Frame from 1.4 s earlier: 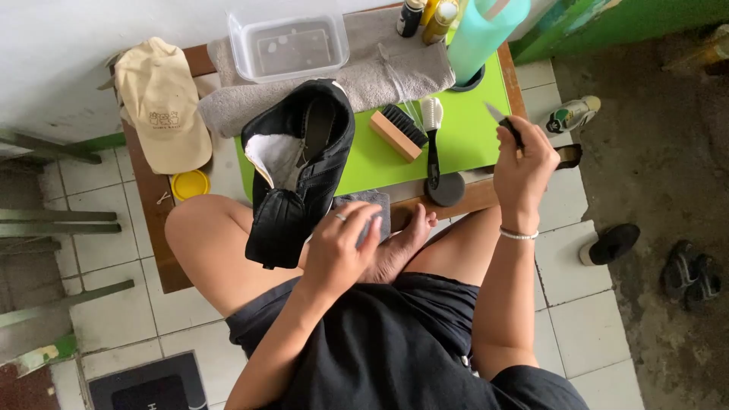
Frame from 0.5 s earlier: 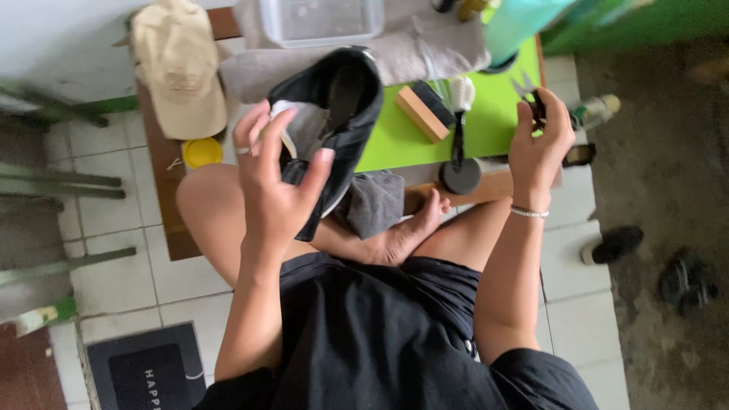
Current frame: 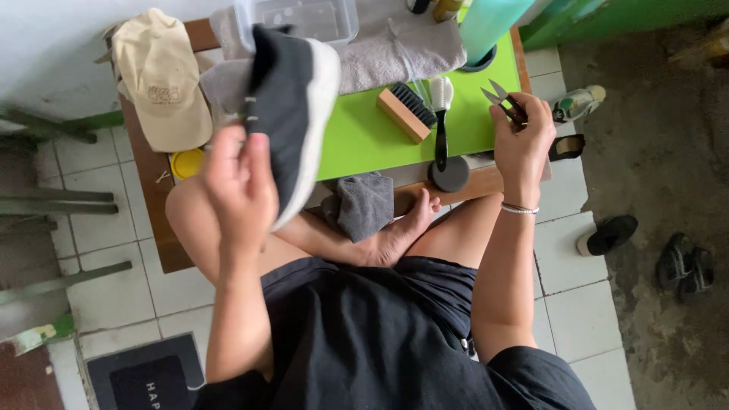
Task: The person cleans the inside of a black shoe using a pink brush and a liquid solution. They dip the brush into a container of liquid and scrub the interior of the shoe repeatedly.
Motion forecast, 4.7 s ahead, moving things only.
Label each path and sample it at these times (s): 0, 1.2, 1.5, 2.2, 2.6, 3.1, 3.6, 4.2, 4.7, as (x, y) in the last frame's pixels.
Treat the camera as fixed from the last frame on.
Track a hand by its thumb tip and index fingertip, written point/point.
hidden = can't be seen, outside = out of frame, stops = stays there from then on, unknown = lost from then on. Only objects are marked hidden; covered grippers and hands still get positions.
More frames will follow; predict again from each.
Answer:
black shoe with white sole: (287, 123) (197, 166) (221, 158) (272, 138) (293, 144) (282, 149) stops
black-handled thread snips: (505, 104) (486, 106) (487, 108) (487, 108) (487, 108) (487, 108) (485, 107) (493, 126) (398, 158)
small grey blade cap: hidden hidden hidden hidden (403, 96) (396, 189) (394, 187) (358, 156) (338, 147)
wooden block brush with black bristles: (407, 113) (407, 113) (407, 113) (385, 114) stops
left hand: (266, 134)/(265, 133) (146, 194)/(147, 186) (190, 183)/(186, 181) (268, 148)/(267, 147) (344, 155)/(338, 151) (389, 193)/(392, 164) (392, 193)/(397, 171) (347, 160)/(352, 143) (324, 152)/(322, 131)
right hand: (493, 107)/(509, 98) (484, 120)/(495, 99) (486, 115)/(493, 102) (407, 109)/(399, 98) (407, 99)/(408, 105) (418, 182)/(411, 186) (487, 106)/(500, 95) (486, 125)/(487, 117) (398, 167)/(393, 130)

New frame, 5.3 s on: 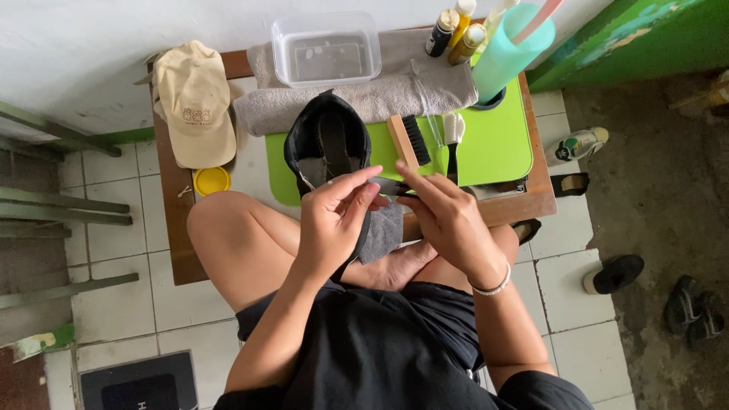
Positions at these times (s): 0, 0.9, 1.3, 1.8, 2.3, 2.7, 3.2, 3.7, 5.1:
black shoe with white sole: (328, 159) (328, 159) (331, 204) (330, 268) (303, 208) (287, 199) (275, 195) (280, 173) (292, 162)
black-handled thread snips: (408, 190) (500, 147) stops
small grey blade cap: (385, 186) (483, 135) stops
pink long-handled brush: (536, 22) (536, 22) (536, 22) (536, 22) (536, 22) (521, 34) (549, 28) (553, 54) (558, 55)
left hand: (375, 186)/(382, 166) (311, 147)/(293, 154) (303, 191)/(303, 211) (331, 307)/(321, 213) (259, 230)/(272, 206) (243, 232)/(262, 199) (233, 229)/(258, 194) (235, 217)/(260, 180) (252, 175)/(280, 153)
right hand: (403, 198)/(400, 166) (498, 141)/(515, 126) (356, 192)/(366, 193) (308, 253)/(291, 238) (412, 58)/(406, 48) (526, 29)/outside outside/(612, 5) (607, 69)/(602, 55) (598, 81)/(599, 68)

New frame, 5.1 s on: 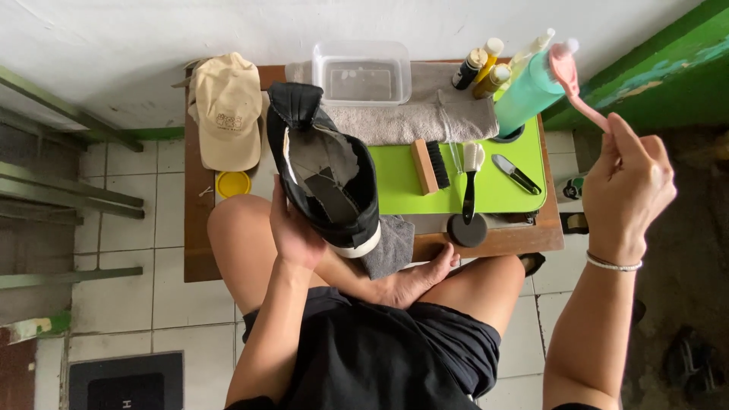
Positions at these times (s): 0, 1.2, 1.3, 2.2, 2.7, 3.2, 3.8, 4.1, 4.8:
black shoe with white sole: (322, 173) (302, 178) (301, 174) (309, 178) (306, 181) (302, 158) (305, 148) (310, 148) (314, 151)
pink long-handled brush: (579, 100) (581, 77) (505, 84) (401, 96) (377, 100) (396, 94) (376, 92) (379, 87) (388, 95)
left hand: (278, 182)/(306, 164) (271, 185)/(303, 170) (268, 184)/(303, 170) (263, 185)/(305, 174) (259, 191)/(301, 178) (247, 161)/(293, 144) (260, 157)/(300, 145) (263, 154)/(312, 143) (265, 153)/(310, 146)
right hand: (614, 127)/(615, 116) (591, 138)/(585, 110) (528, 136)/(522, 114) (426, 109)/(424, 107) (408, 109)/(404, 107) (420, 118)/(419, 107) (403, 105)/(400, 101) (407, 98)/(407, 94) (415, 111)/(415, 104)

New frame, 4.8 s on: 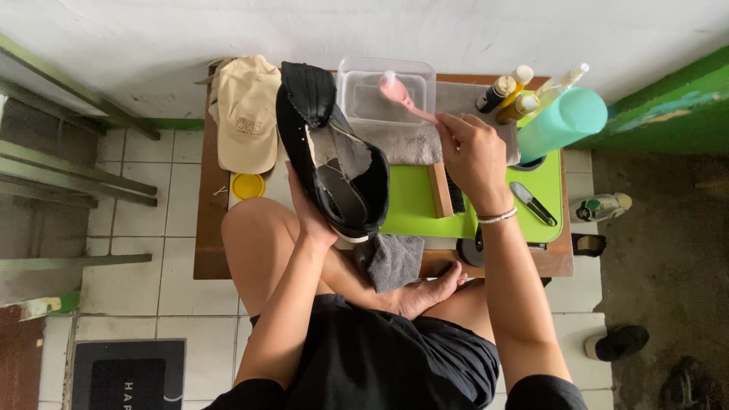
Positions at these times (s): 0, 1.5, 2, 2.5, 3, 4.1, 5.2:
black shoe with white sole: (331, 156) (332, 156) (330, 157) (330, 151) (323, 150) (337, 178) (329, 176)
pink long-handled brush: (413, 108) (402, 110) (420, 117) (398, 176) (344, 171) (359, 178) (341, 187)
left hand: (283, 155)/(328, 151) (284, 154)/(333, 148) (280, 153)/(329, 147) (287, 155)/(326, 154) (294, 148)/(329, 145) (304, 180)/(317, 172) (292, 184)/(307, 183)
right hand: (438, 125)/(438, 119) (423, 126)/(422, 121) (443, 140)/(443, 131) (434, 221)/(420, 199) (366, 207)/(351, 175) (368, 205)/(358, 185) (369, 220)/(348, 195)

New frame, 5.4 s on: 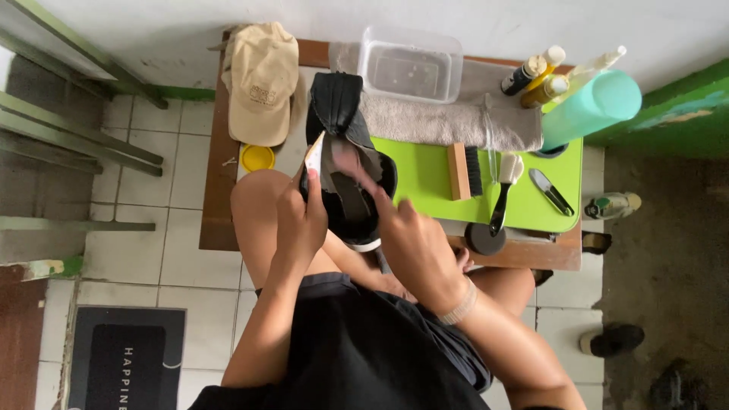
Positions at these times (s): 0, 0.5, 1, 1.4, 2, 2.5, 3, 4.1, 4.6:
pink long-handled brush: (363, 178) (364, 172) (368, 170) (371, 188) (366, 172) (364, 172) (363, 171) (368, 150) (373, 154)
left hand: (309, 159)/(328, 175) (310, 163)/(328, 187) (312, 167)/(329, 186) (311, 165)/(326, 197) (318, 165)/(331, 198) (316, 171)/(332, 197) (319, 169)/(326, 208) (325, 182)/(329, 159) (324, 171)/(332, 209)
right hand: (400, 221)/(381, 191) (400, 220)/(379, 187) (400, 212)/(385, 186) (404, 232)/(387, 204) (395, 211)/(380, 184) (397, 204)/(379, 183) (394, 206)/(378, 186) (385, 175)/(376, 164) (393, 180)/(385, 165)

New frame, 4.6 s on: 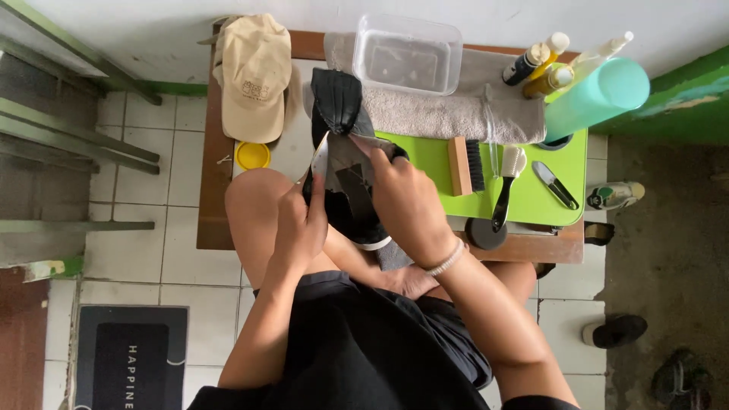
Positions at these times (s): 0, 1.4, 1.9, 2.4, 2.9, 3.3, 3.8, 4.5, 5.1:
pink long-handled brush: (367, 149) (368, 184) (374, 185) (377, 183) (377, 183) (370, 182) (379, 177) (363, 153) (360, 168)
left hand: (315, 167)/(325, 206) (318, 172)/(321, 158) (321, 173)/(323, 155) stops
right hand: (387, 175)/(379, 160) (414, 219)/(391, 202) (408, 225)/(396, 210) (410, 226)/(396, 203) (408, 223)/(395, 200) (401, 216)/(388, 201) (407, 203)/(398, 193) (379, 176)/(358, 144) (382, 193)/(369, 182)

